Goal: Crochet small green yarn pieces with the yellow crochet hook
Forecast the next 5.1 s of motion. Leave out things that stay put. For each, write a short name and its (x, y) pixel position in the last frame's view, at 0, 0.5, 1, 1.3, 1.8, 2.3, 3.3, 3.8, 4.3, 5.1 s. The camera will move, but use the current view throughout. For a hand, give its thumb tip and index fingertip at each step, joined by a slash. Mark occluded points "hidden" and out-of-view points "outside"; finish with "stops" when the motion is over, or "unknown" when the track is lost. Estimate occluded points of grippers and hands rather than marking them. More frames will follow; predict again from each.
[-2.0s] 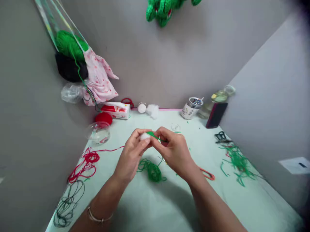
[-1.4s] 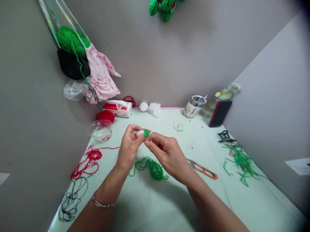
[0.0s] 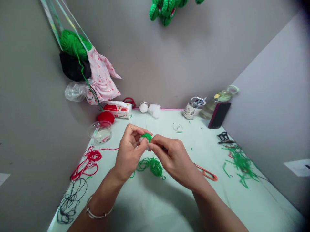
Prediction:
small wad of white stuffing: (147, 143) (152, 143) (150, 142) (152, 141) (151, 140) hidden hidden hidden (148, 137) (147, 138)
left hand: (149, 137)/(143, 135) (152, 138)/(144, 137) (149, 135)/(146, 135) (153, 138)/(147, 132) (151, 136)/(150, 131) (147, 137)/(144, 137) (149, 135)/(145, 136) (151, 135)/(145, 136) (153, 139)/(150, 130) (151, 137)/(149, 133)
right hand: (150, 143)/(152, 154) (155, 141)/(158, 150) (152, 140)/(159, 149) (154, 140)/(157, 150) (153, 138)/(162, 148) (146, 143)/(153, 153) (151, 141)/(158, 150) (149, 143)/(153, 153) (150, 135)/(157, 148) (148, 135)/(157, 147)

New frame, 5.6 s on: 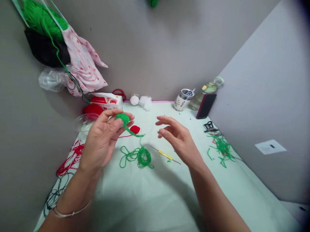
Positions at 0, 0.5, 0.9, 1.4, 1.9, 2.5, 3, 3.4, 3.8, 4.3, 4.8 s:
small green crocheted ball: (123, 119) (139, 153) (138, 154) (141, 156) (142, 156) (144, 159) (142, 156) (146, 158) (145, 157) (142, 159) (140, 158)
yellow crochet hook: (165, 155) (163, 152) (156, 160) (155, 171) (163, 176) (149, 166) (157, 170) (157, 160) (157, 159) (161, 178) (160, 176)
left hand: (122, 117)/(122, 113) (142, 154)/(141, 147) (141, 154)/(140, 151) (143, 157)/(142, 153) (145, 158)/(142, 154) (147, 159)/(146, 158) (145, 156)/(144, 152) (149, 161)/(149, 153) (147, 157)/(148, 153) (145, 160)/(143, 157) (143, 158)/(141, 155)
right hand: (158, 130)/(155, 120) (164, 153)/(161, 154) (153, 156)/(149, 159) (145, 162)/(143, 168) (148, 160)/(147, 165) (147, 168)/(149, 174) (148, 160)/(150, 166) (145, 158)/(153, 163) (148, 158)/(151, 164) (147, 164)/(143, 176) (146, 164)/(145, 173)

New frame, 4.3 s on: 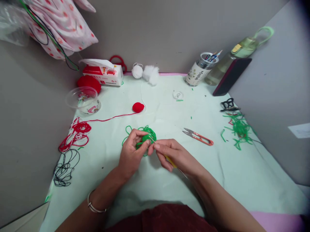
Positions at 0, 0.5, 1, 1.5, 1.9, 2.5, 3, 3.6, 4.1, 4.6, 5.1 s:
small green crocheted ball: (146, 139) (144, 138) (145, 139) (146, 141) (146, 142) (143, 140) (137, 132) (142, 135) (149, 139) (147, 141) (136, 134)
yellow crochet hook: (169, 160) (168, 158) (168, 154) (166, 157) (166, 159) (164, 158) (179, 175) (176, 134) stops
left hand: (150, 140)/(147, 137) (147, 138)/(145, 135) (146, 141)/(149, 137) (147, 141)/(151, 139) (148, 143)/(150, 143) (144, 139)/(151, 135) (139, 133)/(138, 127) (146, 136)/(140, 130) (151, 139)/(150, 133) (152, 141)/(148, 139) (138, 132)/(138, 131)
right hand: (152, 145)/(148, 157) (151, 145)/(150, 154) (152, 142)/(152, 146) (152, 144)/(151, 151) (152, 148)/(152, 157) (149, 147)/(146, 152) (157, 162)/(146, 174) (151, 141)/(154, 153) (151, 141)/(155, 149) (153, 144)/(151, 152) (153, 145)/(149, 144)

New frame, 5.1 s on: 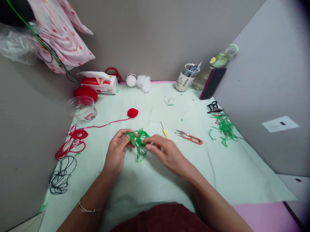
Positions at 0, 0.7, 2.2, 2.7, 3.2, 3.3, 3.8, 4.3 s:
small green crocheted ball: (130, 137) (137, 142) (142, 149) (124, 136) (120, 135) (122, 135) (132, 141) (136, 142)
yellow crochet hook: (165, 133) (162, 138) (155, 149) (190, 139) (219, 122) (208, 126) (150, 146) (168, 139)
loose coil of green yarn: (141, 138) (141, 138) (141, 138) (154, 152) (185, 130) stops
left hand: (132, 135)/(132, 134) (138, 139)/(142, 137) (145, 147)/(149, 143) (127, 134)/(129, 132) (123, 131)/(123, 131) (125, 132)/(127, 132) (136, 139)/(137, 137) (137, 138)/(138, 139)
right hand: (146, 146)/(143, 145) (160, 134)/(156, 129) (151, 135)/(142, 138) (189, 140)/(180, 149) (217, 112)/(216, 120) (190, 119)/(188, 124) (139, 145)/(141, 156) (167, 126)/(157, 131)

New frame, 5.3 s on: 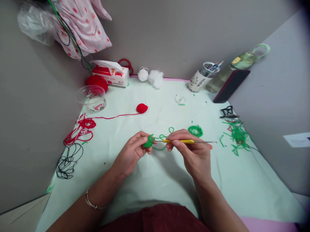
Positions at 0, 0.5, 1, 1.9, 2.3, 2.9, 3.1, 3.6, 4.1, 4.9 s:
small green crocheted ball: (148, 142) (147, 141) (151, 145) (169, 139) (186, 159) (193, 120) (185, 121) (176, 123) stops
yellow crochet hook: (179, 141) (179, 151) (178, 137) (204, 160) (220, 148) (259, 143) (243, 140) (224, 150) (220, 154) (223, 172)
small wad of white stuffing: hidden hidden hidden hidden (184, 155) (193, 117) (184, 118) hidden hidden hidden
left hand: (151, 136)/(149, 139) (153, 141)/(150, 140) (153, 138)/(152, 142) (170, 132)/(165, 138) (156, 112)/(172, 115) (186, 127)/(184, 83) (178, 128)/(188, 89) (177, 128)/(164, 91) (175, 128)/(167, 99) (172, 129)/(187, 101)
right hand: (173, 140)/(169, 142) (166, 149)/(162, 151) (174, 135)/(173, 138) (170, 145)/(168, 142) (195, 152)/(188, 149) (200, 120)/(199, 120) (195, 120)/(190, 120) (201, 128)/(188, 127) (185, 134)/(188, 129) (195, 141)/(188, 130)

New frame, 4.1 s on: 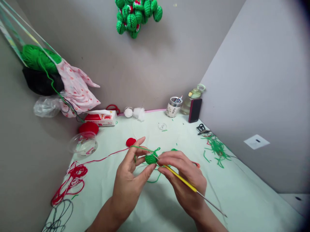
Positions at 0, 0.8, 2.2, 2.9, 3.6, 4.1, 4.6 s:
small green crocheted ball: (151, 159) (151, 158) (154, 162) (159, 167) (166, 180) (169, 187) (166, 173)
yellow crochet hook: (181, 179) (184, 193) (195, 168) (189, 163) (170, 158) (172, 163) (182, 160)
left hand: (153, 162)/(144, 140) (153, 162)/(155, 142) (158, 164)/(150, 142) (163, 171)/(143, 134) (121, 144)/(128, 147) (154, 157)/(153, 177) (151, 176)/(154, 184)
right hand: (159, 166)/(158, 164) (167, 171)/(157, 164) (175, 159)/(167, 158) (172, 160)/(165, 160) (166, 161)/(162, 171) (168, 170)/(164, 179) (171, 160)/(165, 163)

